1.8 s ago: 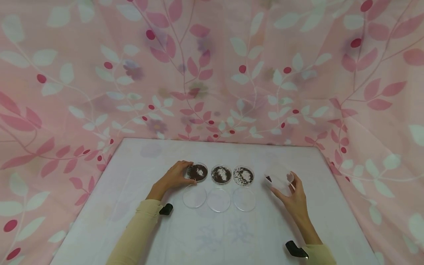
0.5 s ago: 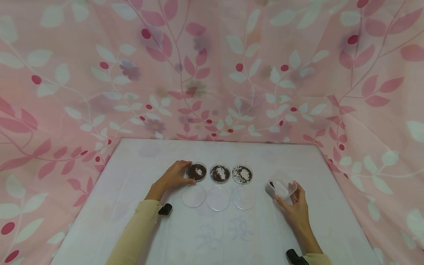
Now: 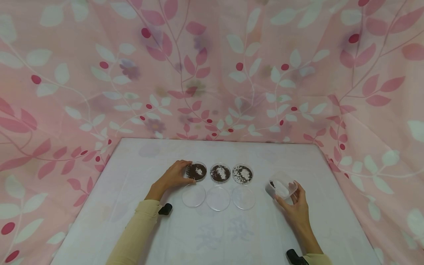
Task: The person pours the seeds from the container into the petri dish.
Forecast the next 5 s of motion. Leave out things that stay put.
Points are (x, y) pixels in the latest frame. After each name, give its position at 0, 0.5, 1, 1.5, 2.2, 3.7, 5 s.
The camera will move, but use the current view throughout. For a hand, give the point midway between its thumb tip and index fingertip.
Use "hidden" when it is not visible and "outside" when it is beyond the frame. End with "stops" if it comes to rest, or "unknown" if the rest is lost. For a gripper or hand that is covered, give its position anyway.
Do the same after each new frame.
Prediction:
clear petri dish lid: (243, 197) (243, 197) (243, 197) (243, 197) (243, 197) (243, 197) (263, 170)
left hand: (192, 173) (201, 169) (227, 169) (238, 173) stops
right hand: (285, 191) (287, 191) (287, 192) (288, 193) (294, 187) (243, 198) (262, 171)

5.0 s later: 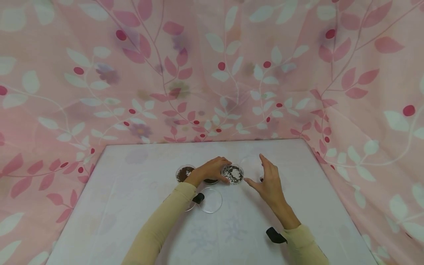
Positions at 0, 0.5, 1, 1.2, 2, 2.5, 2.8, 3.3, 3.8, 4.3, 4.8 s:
clear petri dish lid: (252, 169) (253, 168) (249, 169) (249, 169) (242, 169) (237, 170) (235, 170) (233, 171) stops
right hand: (251, 169) (252, 167) (249, 169) (249, 170) (242, 169) (234, 168) (233, 169) (230, 172) (226, 172) stops

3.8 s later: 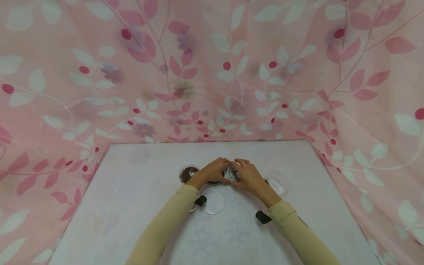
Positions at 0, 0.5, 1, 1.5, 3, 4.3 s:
left hand: (232, 175) (231, 175) (231, 175) (230, 176) (210, 175) (208, 175)
right hand: (230, 173) (229, 174) (229, 175) (229, 176) (229, 176) (212, 203)

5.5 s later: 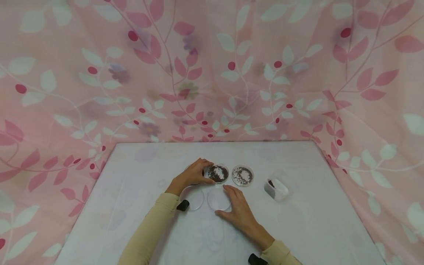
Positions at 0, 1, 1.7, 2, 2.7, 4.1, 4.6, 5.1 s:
clear petri dish lid: (219, 199) (235, 166) (232, 168) (232, 168) (230, 169) (218, 171) stops
right hand: (218, 200) (235, 165) (232, 167) (232, 166) (231, 168) (214, 171) (212, 172) (212, 174)

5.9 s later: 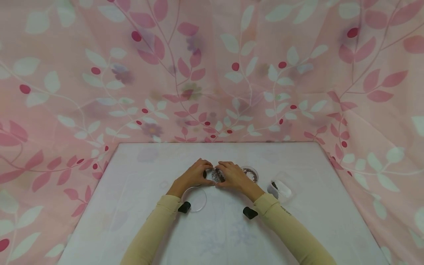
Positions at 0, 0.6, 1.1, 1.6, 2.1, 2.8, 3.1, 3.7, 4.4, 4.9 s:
clear petri dish lid: (195, 199) (195, 199) (195, 199) (195, 199) (195, 199) (195, 199) (195, 199) (194, 200) (195, 200) (203, 179)
left hand: (212, 177) (212, 177) (197, 172) (192, 176) stops
right hand: (215, 177) (215, 177) (214, 178) (214, 178) (214, 177) (208, 176) (197, 192) (192, 201) (194, 200) (202, 181)

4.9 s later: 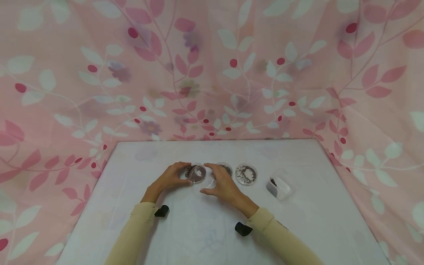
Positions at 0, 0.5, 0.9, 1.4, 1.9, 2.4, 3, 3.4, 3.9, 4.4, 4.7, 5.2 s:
clear petri dish lid: (202, 177) (214, 166) (213, 167) (211, 167) (211, 167) (210, 168) (202, 169) (197, 171) (194, 172) (192, 172) (192, 173) hidden
right hand: (201, 179) (212, 165) (211, 166) (208, 166) (208, 167) (207, 167) (199, 168) (192, 170) (187, 172) (184, 174) (185, 176) unknown

